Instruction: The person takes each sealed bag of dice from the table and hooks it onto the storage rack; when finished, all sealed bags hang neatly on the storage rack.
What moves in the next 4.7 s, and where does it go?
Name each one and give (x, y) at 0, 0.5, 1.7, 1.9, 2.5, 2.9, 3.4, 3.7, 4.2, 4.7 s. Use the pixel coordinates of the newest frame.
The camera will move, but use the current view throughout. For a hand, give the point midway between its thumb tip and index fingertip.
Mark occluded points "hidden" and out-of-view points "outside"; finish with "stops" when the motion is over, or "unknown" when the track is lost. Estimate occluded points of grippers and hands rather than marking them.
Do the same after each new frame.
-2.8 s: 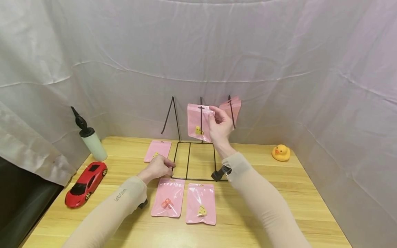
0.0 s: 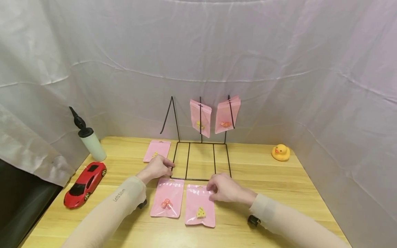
pink bag of yellow dice: (200, 205) (204, 211) (211, 203) (211, 200) (210, 189) (210, 182) (210, 172) (208, 166) (202, 157) (201, 150)
right hand: (210, 194) (214, 200) (214, 188) (215, 187) (215, 181) (216, 175) (219, 165) (218, 160) (214, 152) (213, 145)

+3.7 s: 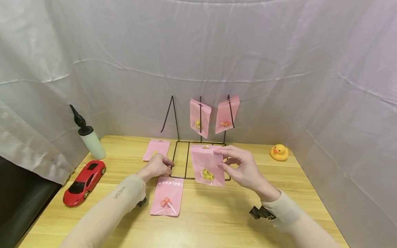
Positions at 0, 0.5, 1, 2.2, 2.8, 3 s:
pink bag of yellow dice: (208, 165) (202, 156) (201, 149) (200, 140) (200, 137) (200, 135)
right hand: (217, 159) (214, 151) (213, 145) (212, 134) (211, 130) (211, 129)

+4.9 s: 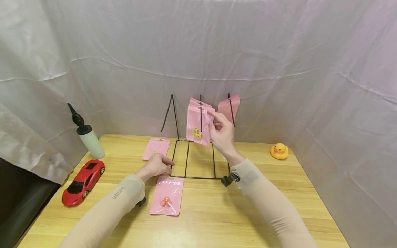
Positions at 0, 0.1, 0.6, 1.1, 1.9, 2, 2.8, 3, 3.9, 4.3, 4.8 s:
left hand: (174, 168) (174, 168) (174, 169) (174, 169) (174, 168) (173, 167) (166, 186) (165, 188) (165, 191) (164, 183) (163, 177)
right hand: (210, 118) (210, 117) (209, 115) (212, 123) (229, 165) (229, 166) stops

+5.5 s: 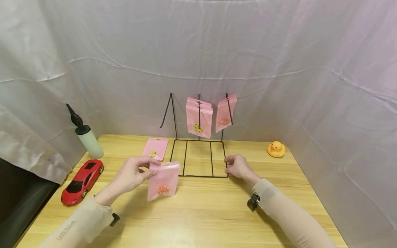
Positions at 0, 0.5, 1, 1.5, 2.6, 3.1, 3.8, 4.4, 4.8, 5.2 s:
pink bag of red dice: (163, 180) (162, 170) (161, 163) (161, 154) (161, 143) (162, 141) (163, 137) (164, 131) (165, 127) (167, 124)
left hand: (159, 170) (156, 161) (154, 154) (152, 145) (152, 131) (153, 128) (155, 123) (157, 118) (159, 114) (160, 111)

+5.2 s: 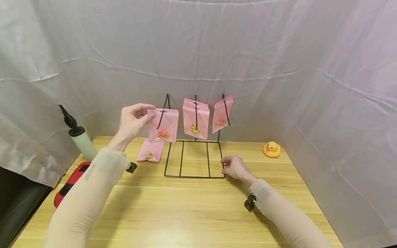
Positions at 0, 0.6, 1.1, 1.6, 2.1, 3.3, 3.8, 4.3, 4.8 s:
pink bag of red dice: (163, 125) (164, 122) (165, 118) stops
pink bag of yellow dice: (151, 151) (151, 151) (151, 151) (151, 151) (151, 151) (152, 150) (149, 150) (145, 148) (142, 147)
left hand: (156, 112) (158, 107) (158, 105) (158, 104) (154, 104) (147, 147) (144, 150) (139, 147) (137, 145)

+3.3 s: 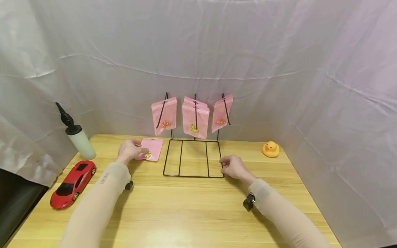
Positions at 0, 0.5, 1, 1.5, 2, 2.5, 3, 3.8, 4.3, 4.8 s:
pink bag of yellow dice: (151, 149) (148, 149) (144, 147) (141, 145) (138, 145) (133, 143) (135, 142) (139, 147) (146, 153) (153, 149)
left hand: (145, 146) (143, 149) (137, 146) (135, 144) (132, 144) (126, 142) (126, 142) (129, 148) (133, 153) (141, 150)

